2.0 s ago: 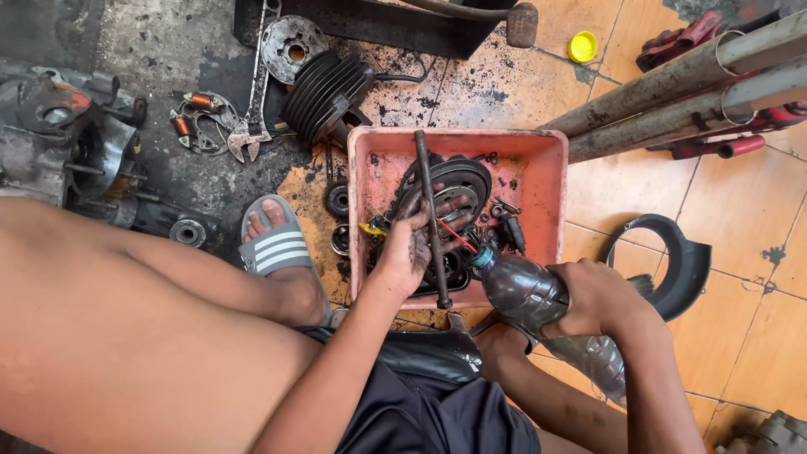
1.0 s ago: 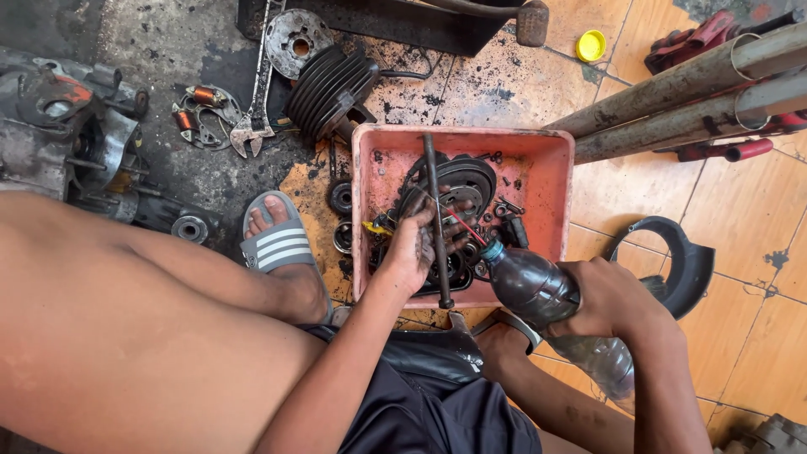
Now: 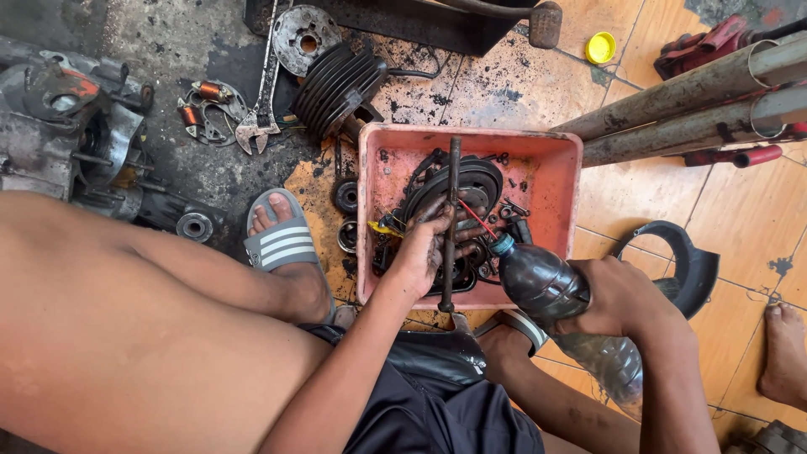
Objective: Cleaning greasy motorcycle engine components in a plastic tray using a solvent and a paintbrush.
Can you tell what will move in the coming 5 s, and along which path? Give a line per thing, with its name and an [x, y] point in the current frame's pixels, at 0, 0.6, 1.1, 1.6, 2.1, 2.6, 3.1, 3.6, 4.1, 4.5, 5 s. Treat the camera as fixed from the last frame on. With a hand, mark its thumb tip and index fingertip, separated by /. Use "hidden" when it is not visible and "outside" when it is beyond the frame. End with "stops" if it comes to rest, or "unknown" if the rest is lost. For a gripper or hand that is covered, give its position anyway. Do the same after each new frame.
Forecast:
long metal bolt shaft: [450, 224] [444, 218] [438, 219] [437, 224] [445, 237] [448, 255] [454, 265] [454, 266] [460, 266] [463, 269] [471, 268]
plastic squeeze bottle with blue cap and red straw: [572, 311] [573, 307] [634, 251] [661, 252] [658, 263] stops
paintbrush with gold ferrule: hidden hidden hidden hidden [606, 305] [594, 297] [559, 248] [575, 253] [554, 267] [567, 271] [584, 257]
left hand: [453, 220]/[460, 203] [444, 206]/[447, 203] [439, 199]/[454, 180] [438, 201]/[457, 184] [475, 220]/[455, 200] [454, 259]/[436, 233] [479, 285]/[447, 251] [494, 286]/[459, 246] [495, 300]/[465, 265] [493, 306]/[476, 278] [482, 308]/[467, 294]
right hand: [560, 333]/[576, 301] [557, 330]/[566, 284] [617, 273]/[649, 246] [616, 258]/[662, 241] [569, 317]/[577, 331] [686, 272]/[626, 282] [551, 252]/[581, 245] [568, 253]/[589, 248] [549, 268]/[565, 267] [553, 270]/[566, 279] [582, 256]/[582, 278]

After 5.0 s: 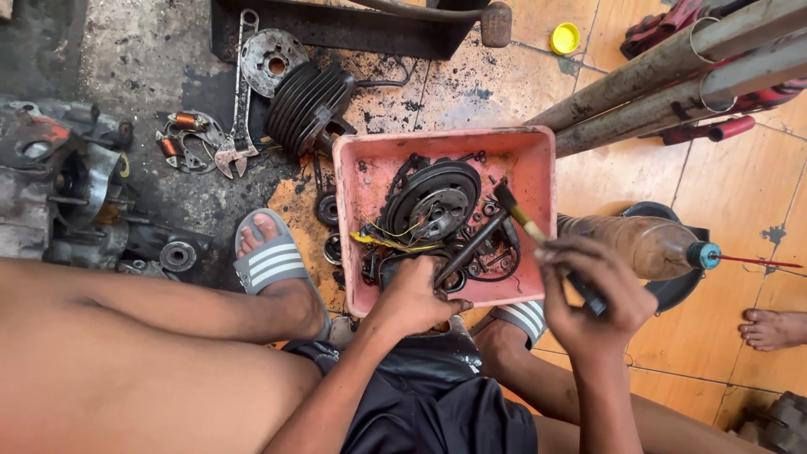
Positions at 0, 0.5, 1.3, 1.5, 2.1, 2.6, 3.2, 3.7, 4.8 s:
long metal bolt shaft: [450, 269] [452, 266] [447, 278] [453, 270] [457, 259] [447, 257] [456, 249] [457, 238] [463, 233]
paintbrush with gold ferrule: [549, 247] [581, 242] [540, 260] [513, 281] [536, 261] [524, 258] [511, 263] [544, 261] [546, 237]
left hand: [464, 306]/[448, 294] [467, 301]/[442, 293] [458, 298]/[463, 257] [471, 294]/[468, 274] [465, 286]/[461, 254] [450, 288]/[434, 274] [464, 295]/[441, 256] [457, 293]/[453, 257] [441, 302]/[424, 289]
right hand: [547, 247]/[548, 268] [575, 242]/[592, 261] [529, 260]/[542, 276] [508, 288]/[520, 297] [527, 262]/[539, 269] [526, 256]/[539, 252] [516, 269]/[528, 272] [540, 263]/[558, 266] [553, 246]/[571, 245]

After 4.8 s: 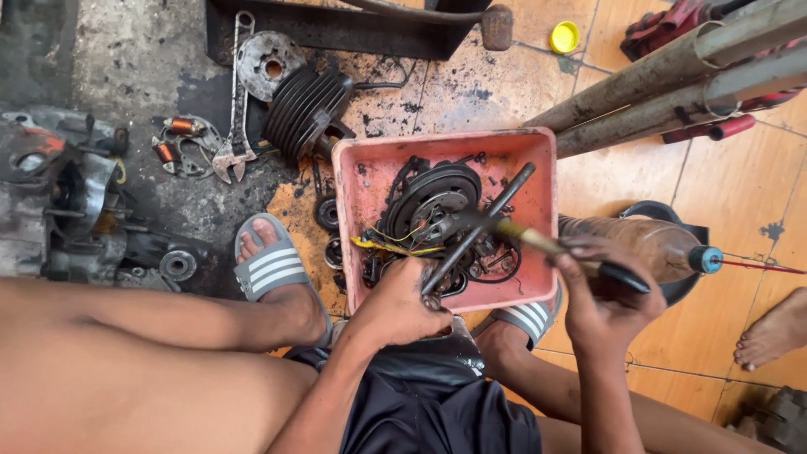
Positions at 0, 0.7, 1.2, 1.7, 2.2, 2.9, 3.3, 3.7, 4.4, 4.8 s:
long metal bolt shaft: [467, 242] [479, 248] [494, 228] [482, 199] [489, 219] [492, 217] [495, 213] [506, 218] [513, 226] [529, 230]
paintbrush with gold ferrule: [551, 247] [613, 237] [593, 251] [528, 270] [544, 283] [529, 298] [572, 304] [626, 271] [595, 288] [640, 289]
left hand: [445, 312]/[428, 298] [459, 298]/[443, 304] [466, 286]/[444, 305] [453, 269]/[444, 289] [444, 281]/[441, 273] [454, 288]/[443, 286] [477, 297]/[468, 288] [477, 299]/[459, 297] [460, 272]/[445, 271] [468, 278]/[468, 298]
right hand: [558, 255]/[576, 255] [618, 242]/[636, 252] [603, 261]/[623, 273] [545, 289]/[564, 290] [549, 291]/[574, 301] [538, 318]/[562, 322] [577, 316]/[606, 323] [631, 288]/[654, 314] [607, 308]/[626, 329] [652, 303]/[681, 327]

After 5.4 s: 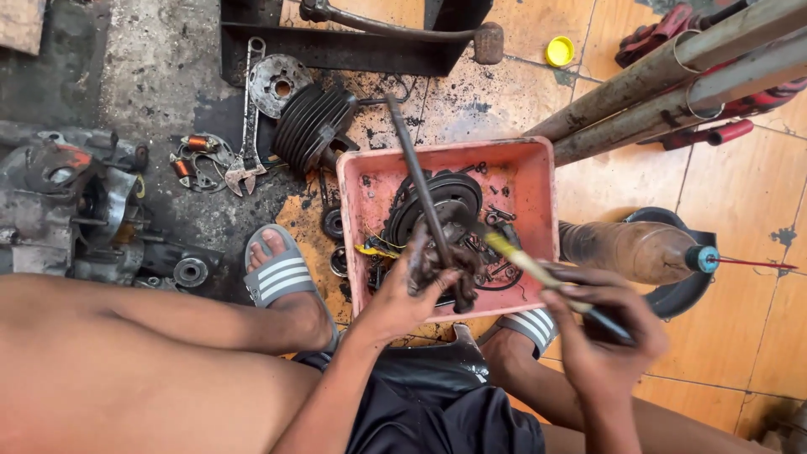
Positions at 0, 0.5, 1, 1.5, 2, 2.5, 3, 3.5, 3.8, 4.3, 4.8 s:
long metal bolt shaft: [426, 202] [402, 201] [400, 200] [390, 233] [404, 242] [391, 238] [387, 233] [369, 235] [355, 245] [365, 262] [349, 248]
paintbrush with gold ferrule: [541, 274] [513, 301] [495, 339] [500, 348] [498, 342] [513, 355] [513, 341] [559, 309] [558, 307] [541, 292] [532, 252]
left hand: [462, 277]/[447, 213] [438, 273]/[429, 208] [404, 231]/[421, 227] [406, 241]/[410, 236] [398, 230]/[407, 240] [383, 225]/[409, 230] [380, 220]/[389, 240] [346, 209]/[364, 243] [324, 228]/[336, 244] [324, 244]/[334, 260] [299, 253]/[325, 256]
right hand: [544, 293]/[573, 298] [533, 316]/[541, 336] [493, 369]/[505, 366] [493, 376]/[506, 372] [496, 366]/[504, 363] [536, 370]/[535, 381] [523, 351]/[525, 367] [573, 311]/[606, 322] [571, 305]/[602, 315] [556, 294]/[588, 304] [552, 255]/[572, 257]

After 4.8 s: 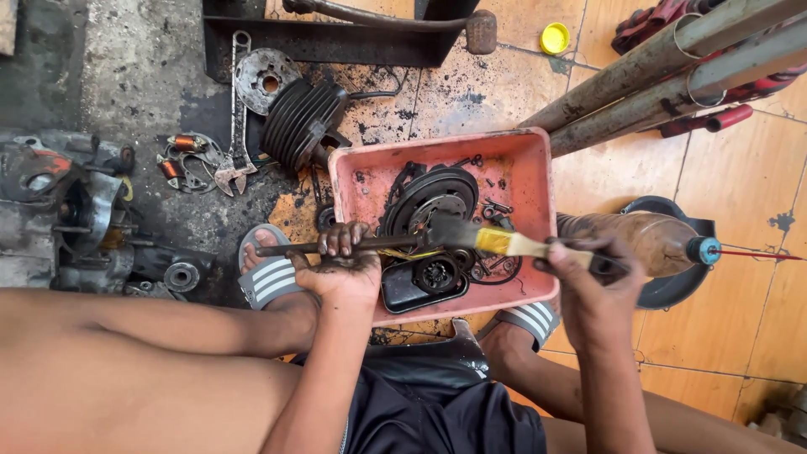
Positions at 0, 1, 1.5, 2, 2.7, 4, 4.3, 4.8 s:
long metal bolt shaft: [344, 246] [345, 231] [352, 237] [329, 248] [327, 251] [332, 254] stops
paintbrush with gold ferrule: [530, 247] [514, 235] [527, 229] [474, 267] [473, 290] [465, 281] [482, 275] [496, 269]
left hand: [294, 252]/[320, 254] [286, 221]/[326, 234] [303, 221]/[330, 241] [305, 230]/[321, 254] [301, 227]/[318, 255] [305, 232]/[323, 259] [312, 233]/[327, 259] [315, 234]/[328, 262]
right hand: [550, 251]/[571, 252] [531, 229]/[548, 237] [544, 227]/[560, 236] [467, 278]/[493, 291] [464, 298]/[481, 309] [454, 296]/[475, 305] [467, 287]/[491, 301] [489, 277]/[522, 310]

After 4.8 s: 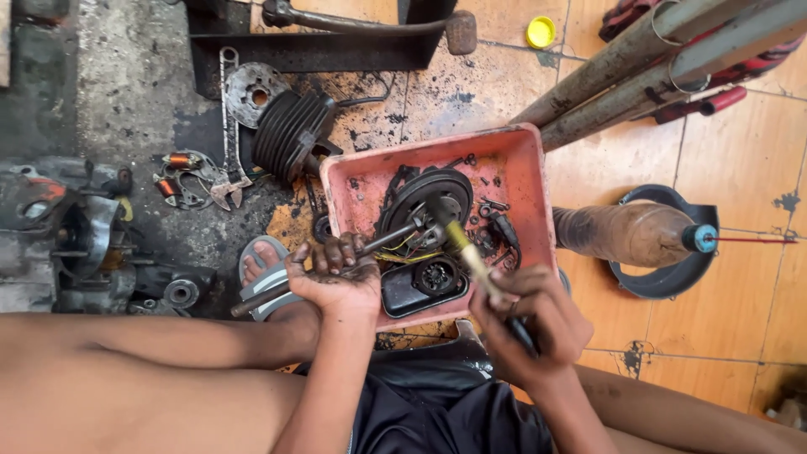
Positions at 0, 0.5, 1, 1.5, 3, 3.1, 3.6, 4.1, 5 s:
long metal bolt shaft: [328, 267] [325, 272] [323, 270] [323, 267] [325, 260] [335, 252] [411, 218] [454, 230] [453, 241]
paintbrush with gold ferrule: [482, 274] [460, 288] [478, 271] [449, 296] [478, 272] [500, 269] [541, 258] [581, 241] [608, 252]
left hand: [307, 246]/[321, 273] [315, 246]/[327, 274] [315, 246]/[329, 273] [313, 245]/[327, 275] [321, 238]/[335, 267] [321, 238]/[337, 262] [432, 256]/[419, 201] [434, 281]/[422, 247] [413, 315]/[408, 260]
right hand: [475, 282]/[509, 314] [451, 290]/[488, 314] [472, 277]/[506, 302] [445, 306]/[481, 327] [470, 278]/[500, 298] [491, 275]/[525, 305] [540, 258]/[574, 286] [609, 252]/[641, 230] [641, 260]/[672, 266]

